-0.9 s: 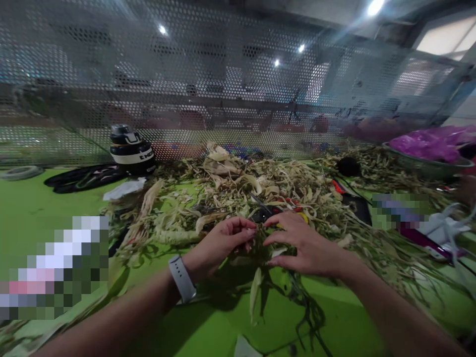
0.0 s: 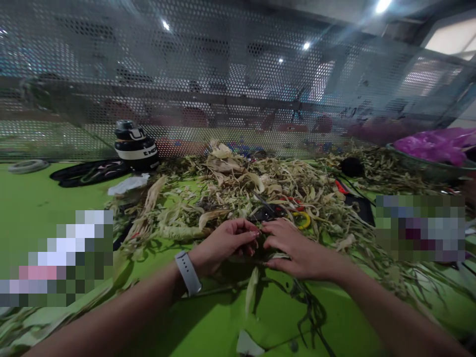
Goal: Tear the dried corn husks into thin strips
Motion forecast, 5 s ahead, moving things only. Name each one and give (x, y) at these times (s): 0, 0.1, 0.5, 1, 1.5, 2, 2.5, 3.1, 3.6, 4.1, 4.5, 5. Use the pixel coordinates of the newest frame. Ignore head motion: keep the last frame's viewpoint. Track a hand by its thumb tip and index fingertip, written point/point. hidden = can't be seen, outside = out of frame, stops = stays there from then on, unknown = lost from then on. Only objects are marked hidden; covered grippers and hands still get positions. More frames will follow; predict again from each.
pale green dried corn husk piece: (257, 262) (256, 260) (260, 257) (262, 256) (261, 251) (251, 253) (264, 251) (260, 233) (259, 225) (263, 231) (264, 243) (267, 247)
left hand: (263, 234)/(259, 234) (263, 234)/(259, 233) (264, 235)/(256, 235) (265, 239)/(259, 224) (254, 242)/(257, 246) (267, 232)/(266, 241) (276, 250)/(273, 249) (257, 225)/(255, 231) (255, 221)/(251, 226) (260, 223)/(255, 231) (266, 234)/(265, 244) (268, 253)/(261, 259)
right hand: (269, 265)/(265, 255) (268, 260)/(266, 259) (266, 246)/(269, 245) (263, 244)/(269, 248) (266, 240)/(272, 245) (257, 272)/(260, 276) (266, 232)/(269, 239) (276, 225)/(290, 235) (300, 197)/(303, 208) (284, 211)/(291, 224) (277, 219)/(286, 231) (290, 208)/(300, 222)

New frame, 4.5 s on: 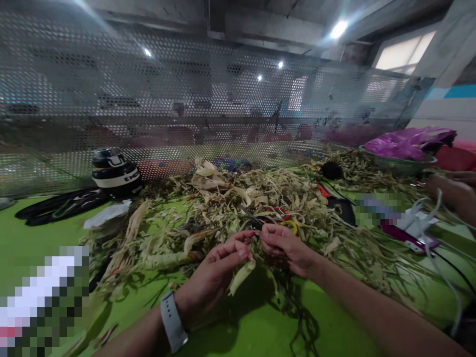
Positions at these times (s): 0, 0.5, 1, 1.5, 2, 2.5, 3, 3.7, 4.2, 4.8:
pale green dried corn husk piece: (249, 260) (253, 264) (253, 255) (248, 253) (261, 254) (252, 246) (237, 230) (235, 227) (232, 223) (226, 218)
black-handled scissors: (254, 222) (254, 222) (254, 222) (254, 222) (254, 222) (254, 222) (254, 222) (258, 226) (279, 197) (272, 225)
left hand: (249, 250)/(250, 261) (254, 269)/(248, 277) (238, 243)/(239, 259) (247, 246)/(238, 262) (250, 249)/(255, 245) (253, 251)/(257, 255) (237, 235)/(239, 242) (238, 233)/(240, 239) (231, 230)/(233, 231) (226, 222)/(226, 225)
right hand: (260, 233)/(272, 243) (271, 221)/(282, 232) (273, 218)/(284, 229) (269, 221)/(281, 232) (282, 201)/(295, 218) (247, 154)/(261, 177) (278, 207)/(280, 210) (265, 232)/(265, 228) (285, 207)/(282, 205) (271, 235)/(270, 225)

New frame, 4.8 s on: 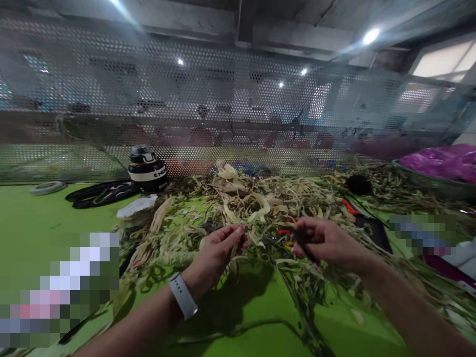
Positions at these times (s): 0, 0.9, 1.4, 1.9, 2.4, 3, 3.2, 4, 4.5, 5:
pale green dried corn husk piece: (248, 226) (236, 214) (241, 218) (244, 220) (241, 218) (238, 215) (240, 216) (239, 216) (252, 228) (253, 228)
black-handled scissors: (299, 241) (274, 244) (274, 244) (273, 243) (277, 241) (272, 244) (272, 245) (278, 242) (279, 245) (278, 246)
left hand: (248, 230)/(247, 233) (238, 221)/(238, 220) (243, 227)/(244, 225) (245, 228)/(248, 229) (244, 226)/(243, 227) (240, 224)/(240, 223) (242, 226)/(243, 225) (242, 224)/(240, 225) (254, 236)/(255, 245) (252, 235)/(253, 244)
right hand: (295, 251)/(294, 239) (274, 257)/(286, 249) (275, 255)/(284, 245) (274, 257)/(283, 249) (277, 253)/(289, 250) (270, 258)/(284, 254) (270, 259)/(283, 253) (274, 251)/(288, 252) (274, 254)/(284, 254) (274, 260)/(285, 255)

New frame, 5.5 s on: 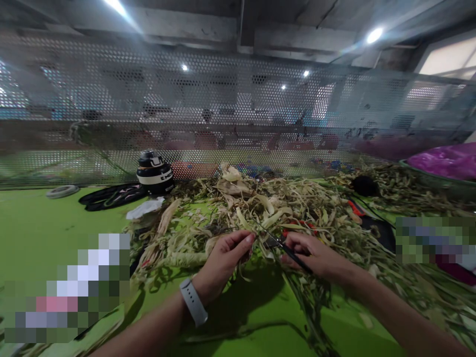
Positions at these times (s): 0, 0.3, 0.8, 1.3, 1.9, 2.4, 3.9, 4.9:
pale green dried corn husk piece: (257, 230) (259, 231) (261, 235) (258, 231) (252, 229) (238, 224) (247, 224) (245, 226)
black-handled scissors: (283, 248) (283, 248) (284, 250) (282, 248) (284, 239) (283, 245) (282, 244) (285, 235)
left hand: (257, 238)/(258, 244) (259, 241)/(261, 245) (261, 245)/(261, 250) (259, 240)/(260, 244) (249, 231)/(250, 231) (235, 222)/(231, 220) (251, 231)/(242, 223) (248, 231)/(239, 221)
right hand: (278, 260)/(291, 257) (278, 262)/(290, 257) (280, 268)/(279, 259) (278, 260)/(288, 258) (280, 240)/(291, 244) (277, 258)/(291, 256) (278, 253)/(284, 262) (282, 243)/(294, 251)

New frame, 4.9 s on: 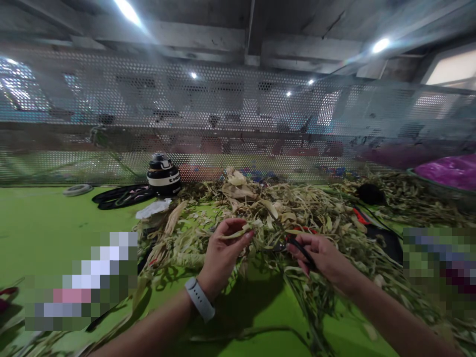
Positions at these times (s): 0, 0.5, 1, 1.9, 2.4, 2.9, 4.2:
black-handled scissors: (289, 240) (283, 267) (280, 278) (279, 279) (278, 288) (288, 242) (284, 250)
left hand: (252, 234)/(244, 224) (251, 231)/(242, 220) (260, 240)/(248, 222) (260, 240)/(248, 221) (259, 240)/(247, 222) (250, 233)/(243, 221) (255, 239)/(245, 228)
right hand: (285, 247)/(297, 256) (284, 282)/(296, 286) (275, 291)/(278, 294) (273, 299)/(287, 291) (272, 316)/(288, 299) (289, 241)/(286, 260) (277, 257)/(284, 265)

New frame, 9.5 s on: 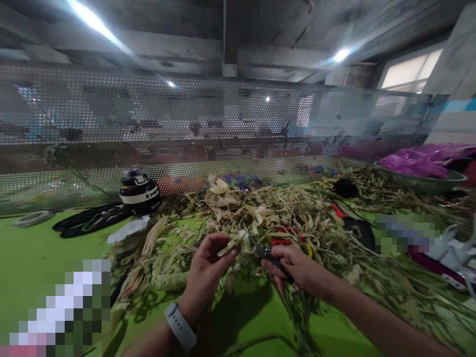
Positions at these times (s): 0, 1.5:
right hand: (260, 268)/(270, 274) (269, 262)/(281, 264)

